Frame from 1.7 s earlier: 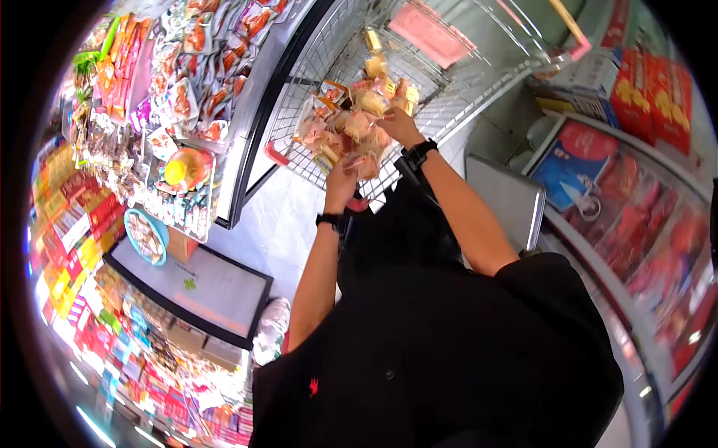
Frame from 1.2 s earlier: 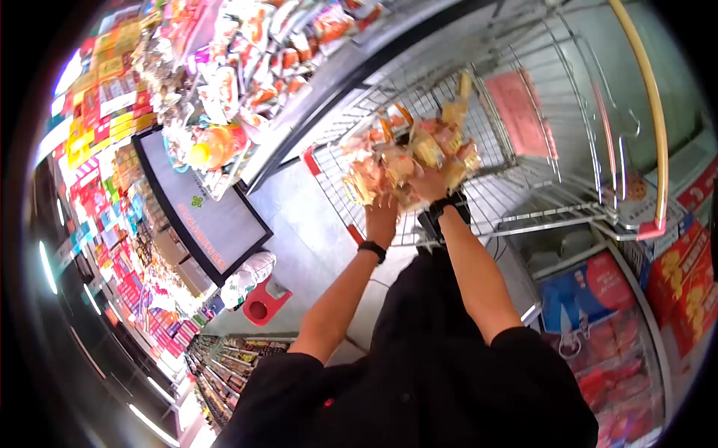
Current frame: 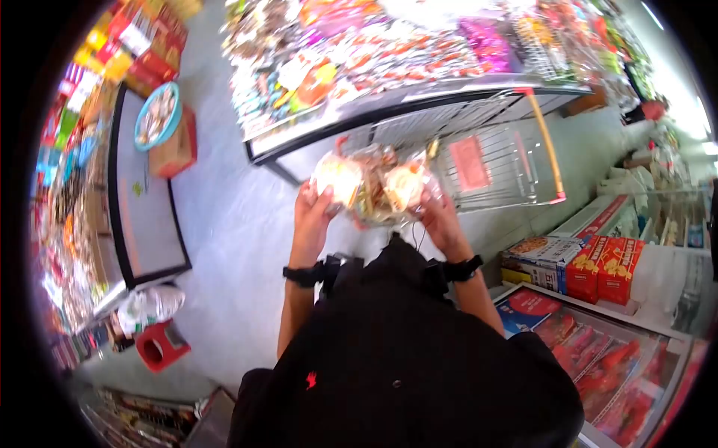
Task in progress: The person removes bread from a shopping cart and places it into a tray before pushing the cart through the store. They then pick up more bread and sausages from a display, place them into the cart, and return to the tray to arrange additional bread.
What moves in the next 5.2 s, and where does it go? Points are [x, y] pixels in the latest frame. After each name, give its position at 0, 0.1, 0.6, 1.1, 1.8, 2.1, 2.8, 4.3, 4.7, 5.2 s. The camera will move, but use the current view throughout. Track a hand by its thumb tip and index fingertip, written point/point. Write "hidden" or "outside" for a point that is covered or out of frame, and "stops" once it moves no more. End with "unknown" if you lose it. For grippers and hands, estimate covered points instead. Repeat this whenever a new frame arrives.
wrapped round bread: [338, 179] [313, 188] [212, 250] [156, 223] [132, 126] [123, 104] [144, 52] outside outside outside
wrapped round bread: [406, 185] [383, 195] [254, 226] [183, 197] [139, 106] [130, 95] [147, 49] outside outside outside
left hand: [328, 190]/[325, 176] [305, 197]/[307, 182] [208, 258]/[210, 242] [157, 232]/[158, 225] [133, 132]/[135, 125] [124, 109]/[125, 106] [140, 58]/[144, 54] outside outside outside
right hand: [423, 196]/[420, 178] [405, 203]/[402, 184] [268, 218]/[263, 204] [187, 195]/[187, 183] [140, 105]/[145, 98] [130, 97]/[138, 90] [146, 53]/[152, 50] outside outside outside

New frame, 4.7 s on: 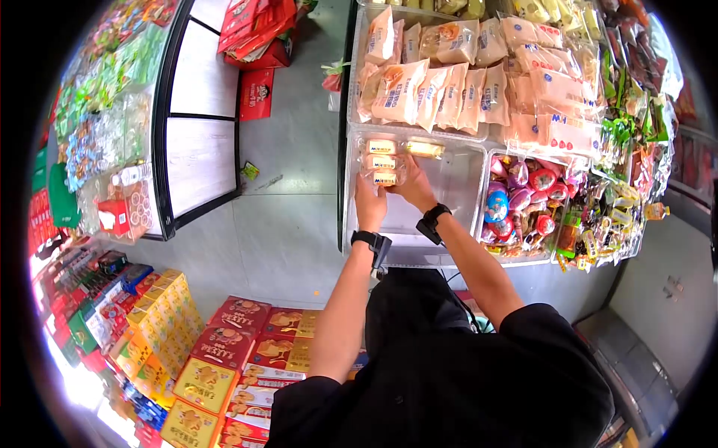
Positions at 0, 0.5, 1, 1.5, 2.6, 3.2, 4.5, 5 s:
left hand: [382, 185]/[365, 169] [393, 253]/[392, 237] [482, 353]/[488, 340] [533, 387]/[536, 380] [630, 315]/[629, 311] [652, 285]/[651, 281] [679, 183]/[677, 179] [682, 137]/[679, 133]
right hand: [383, 188]/[395, 151] [394, 210]/[418, 170] [470, 363]/[483, 353] [527, 385]/[532, 380] [594, 339]/[594, 338] [639, 297]/[639, 294] [676, 181]/[675, 176] [684, 124]/[684, 122]

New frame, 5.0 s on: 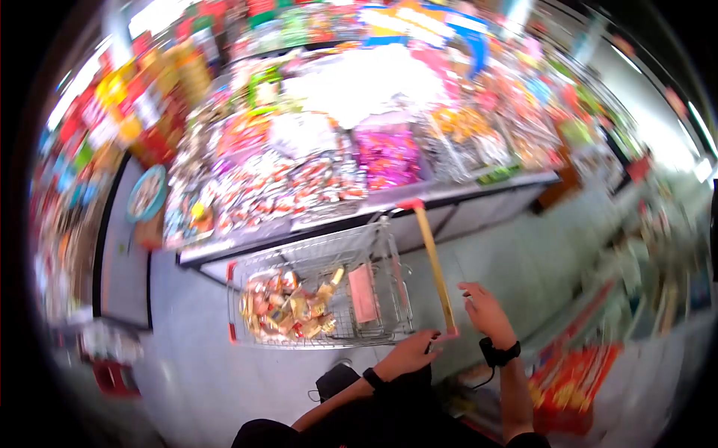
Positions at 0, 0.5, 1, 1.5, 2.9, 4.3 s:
wire shopping cart: [331, 291] [331, 293] [320, 306] [284, 331] [195, 371] [143, 319]
left hand: [440, 351]/[438, 333] [450, 323]/[437, 314] [431, 354]/[423, 354] [395, 382]/[386, 386] [241, 436]/[238, 438] [128, 390]/[129, 390]
right hand: [466, 302]/[462, 287] [434, 267]/[429, 266] [420, 308]/[418, 306] [385, 346]/[375, 348] [247, 417]/[240, 412] [135, 383]/[138, 377]

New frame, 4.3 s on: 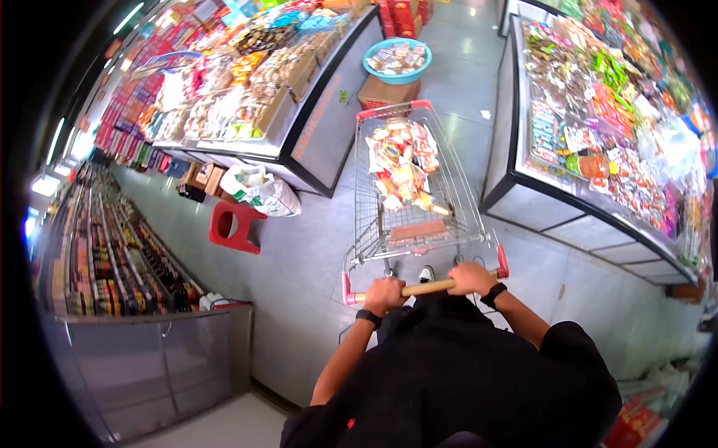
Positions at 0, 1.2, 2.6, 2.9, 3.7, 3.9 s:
wire shopping cart: [413, 193] [434, 101] [466, 20] [469, 16] [465, 7] [460, 6]
left hand: [406, 293]/[400, 291] [388, 127]/[386, 125] [452, 22]/[449, 23] [456, 12]/[453, 14] outside outside
right hand: [448, 291]/[454, 283] [422, 138]/[428, 136] [473, 23]/[476, 26] [474, 16]/[477, 18] [470, 1]/[473, 3] outside

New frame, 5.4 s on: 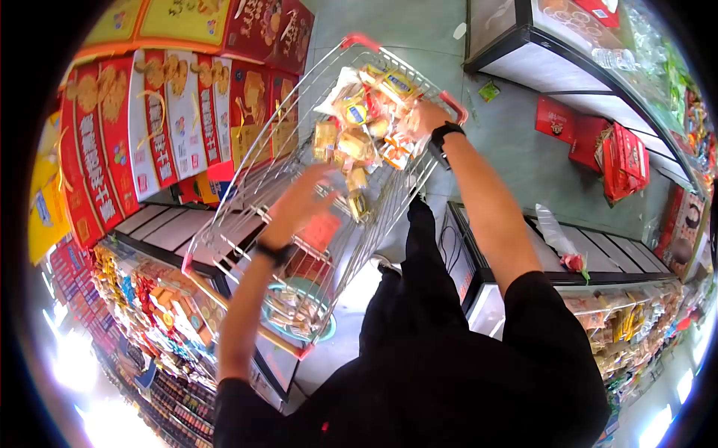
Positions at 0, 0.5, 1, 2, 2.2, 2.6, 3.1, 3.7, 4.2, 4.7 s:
wrapped round bread: hidden [379, 116] [318, 204] [431, 409] [481, 417] [519, 400] [534, 404] [504, 378] [525, 321] [527, 331]
wrapped round bread: [408, 119] [398, 113] [378, 228] [451, 426] [483, 419] [508, 415] [521, 420] [500, 384] [519, 323] [520, 333]
left hand: [337, 196]/[334, 168] [390, 122]/[375, 113] [314, 220]/[310, 197] [420, 419]/[432, 399] [466, 423]/[477, 408] [500, 406]/[515, 391] [520, 408]/[539, 394] [495, 376]/[508, 363] [511, 325]/[510, 320] [516, 345]/[517, 331]
right hand: [412, 127]/[416, 112] [393, 132]/[400, 107] [382, 228]/[372, 199] [464, 432]/[460, 413] [488, 424]/[486, 408] [508, 419]/[504, 405] [512, 424]/[522, 411] [499, 398]/[514, 385] [516, 327]/[536, 324] [515, 340]/[532, 340]

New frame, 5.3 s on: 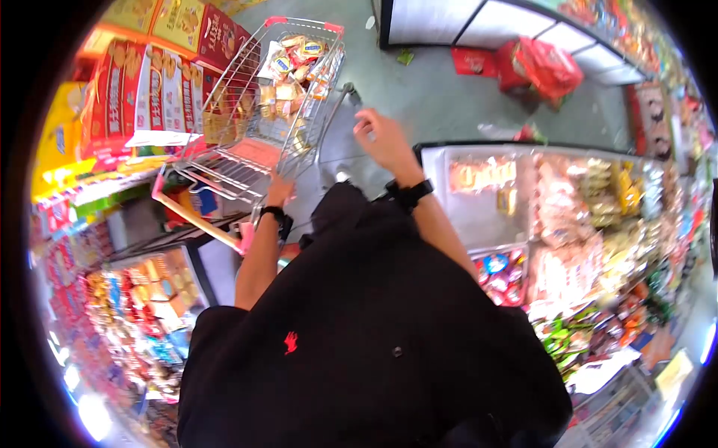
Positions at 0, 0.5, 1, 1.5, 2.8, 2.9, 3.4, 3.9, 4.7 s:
wire shopping cart: [267, 121] [237, 134] [239, 139] [252, 163] [270, 182] [269, 179] [262, 179] stops
left hand: [293, 181]/[273, 167] [284, 181]/[273, 172] [274, 206]/[264, 193] [199, 165]/[216, 127] [395, 404]/[447, 369] [391, 407]/[444, 372] [364, 419]/[422, 378] [342, 429]/[398, 374] [194, 412]/[152, 351]
right hand: [357, 132]/[360, 118] [300, 128]/[290, 104] [315, 133]/[307, 107] [319, 177]/[312, 155] [361, 170]/[356, 159] [362, 168]/[357, 157] [340, 143]/[329, 134] [303, 114]/[240, 100] [321, 147]/[235, 156]

